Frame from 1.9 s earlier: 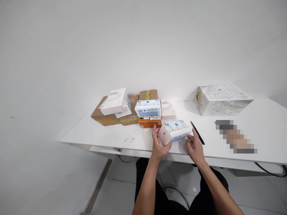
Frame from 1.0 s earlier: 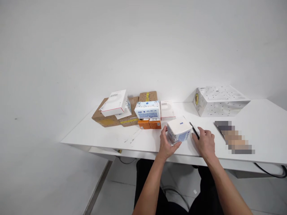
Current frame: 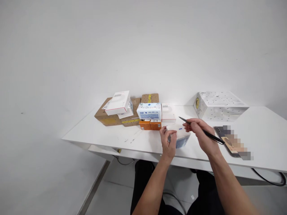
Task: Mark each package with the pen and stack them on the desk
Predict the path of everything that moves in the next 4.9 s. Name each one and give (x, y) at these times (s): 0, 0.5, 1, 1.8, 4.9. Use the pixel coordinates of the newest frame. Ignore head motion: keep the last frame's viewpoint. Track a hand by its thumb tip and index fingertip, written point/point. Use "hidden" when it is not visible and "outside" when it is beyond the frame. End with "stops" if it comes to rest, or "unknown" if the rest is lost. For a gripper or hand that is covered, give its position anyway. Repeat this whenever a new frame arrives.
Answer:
black pen: (202, 131) (195, 127) (191, 124) (205, 126) (196, 136)
smartphone in a patterned case: (232, 142) (232, 142) (232, 142) (232, 142) (186, 156)
left hand: (173, 134)/(176, 133) (173, 134)/(170, 128) stops
right hand: (193, 122)/(190, 122) (177, 119)/(179, 128) (176, 120)/(179, 130) (201, 117)/(196, 122) (192, 146)/(173, 143)

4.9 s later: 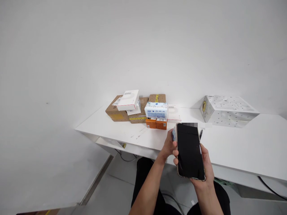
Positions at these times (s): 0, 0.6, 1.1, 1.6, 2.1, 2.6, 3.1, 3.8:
white and blue tissue pack: hidden (179, 135) (184, 134) (187, 110) (178, 104) stops
smartphone in a patterned case: (190, 150) (199, 150) (234, 145) (231, 145) (240, 151) stops
white Super Meal box with avocado print: (228, 111) (228, 111) (228, 111) (228, 111) (228, 111) (225, 110) (201, 129) (182, 138)
right hand: (196, 143)/(179, 139) (209, 143)/(191, 136) (227, 146)/(238, 143) (225, 145)/(232, 141) (237, 131)/(243, 129) (253, 110)/(249, 111) (227, 167)/(228, 150) (201, 139)/(197, 137)

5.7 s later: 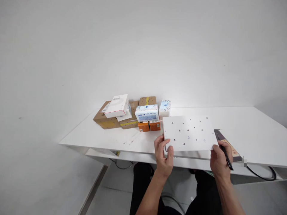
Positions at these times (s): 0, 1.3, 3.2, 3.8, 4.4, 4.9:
black pen: (226, 156) (240, 148) (249, 143) hidden hidden hidden
smartphone in a patterned case: (228, 146) (228, 146) (228, 146) (228, 146) (218, 138) (238, 156)
white Super Meal box with avocado print: (189, 135) (188, 135) (188, 135) (184, 133) stops
left hand: (170, 147)/(169, 140) (185, 152)/(187, 146) (186, 149)/(187, 143) (182, 147)/(182, 140) stops
right hand: (214, 144)/(217, 142) (213, 133)/(214, 139) (235, 128)/(219, 134) (205, 138)/(199, 131) (213, 141)/(222, 137) (248, 155)/(233, 143)

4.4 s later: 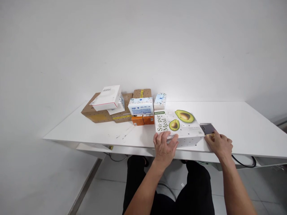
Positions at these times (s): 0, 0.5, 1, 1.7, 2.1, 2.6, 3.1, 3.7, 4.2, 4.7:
smartphone in a patterned case: (211, 133) (230, 151) (196, 188) (186, 170) hidden hidden (186, 170) (200, 165) (213, 132) hidden
right hand: (206, 135)/(214, 132) (238, 149)/(224, 137) (199, 153)/(178, 151) (195, 142)/(181, 141) (195, 142)/(185, 142) (194, 142)/(183, 140) (194, 141)/(180, 137) (206, 142)/(188, 136) (208, 135)/(214, 130) unknown

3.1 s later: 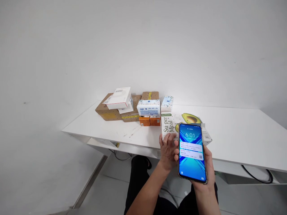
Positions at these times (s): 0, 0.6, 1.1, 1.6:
smartphone in a patterned case: (192, 152) (200, 153) (219, 136) hidden
right hand: (201, 143)/(186, 138) (213, 145)/(194, 138) (215, 140)/(223, 136) unknown

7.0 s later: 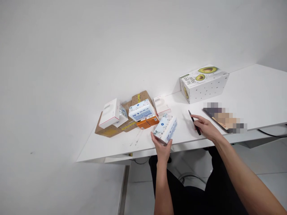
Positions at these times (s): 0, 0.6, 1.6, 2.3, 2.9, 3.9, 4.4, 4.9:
black pen: (195, 122) (198, 123) (204, 120) (185, 109) (183, 111) (179, 112) (178, 112) (200, 111)
left hand: (170, 139)/(151, 132) (169, 135)/(155, 125) (174, 137)/(168, 129) (171, 136)/(170, 129) (175, 135)/(168, 129) (171, 134)/(167, 129) stops
right hand: (193, 122)/(189, 117) (195, 124)/(195, 120) (198, 119)/(200, 122) (171, 115)/(173, 119) (169, 119)/(171, 123) (165, 119)/(168, 122) (165, 120)/(168, 123) (184, 111)/(183, 110)

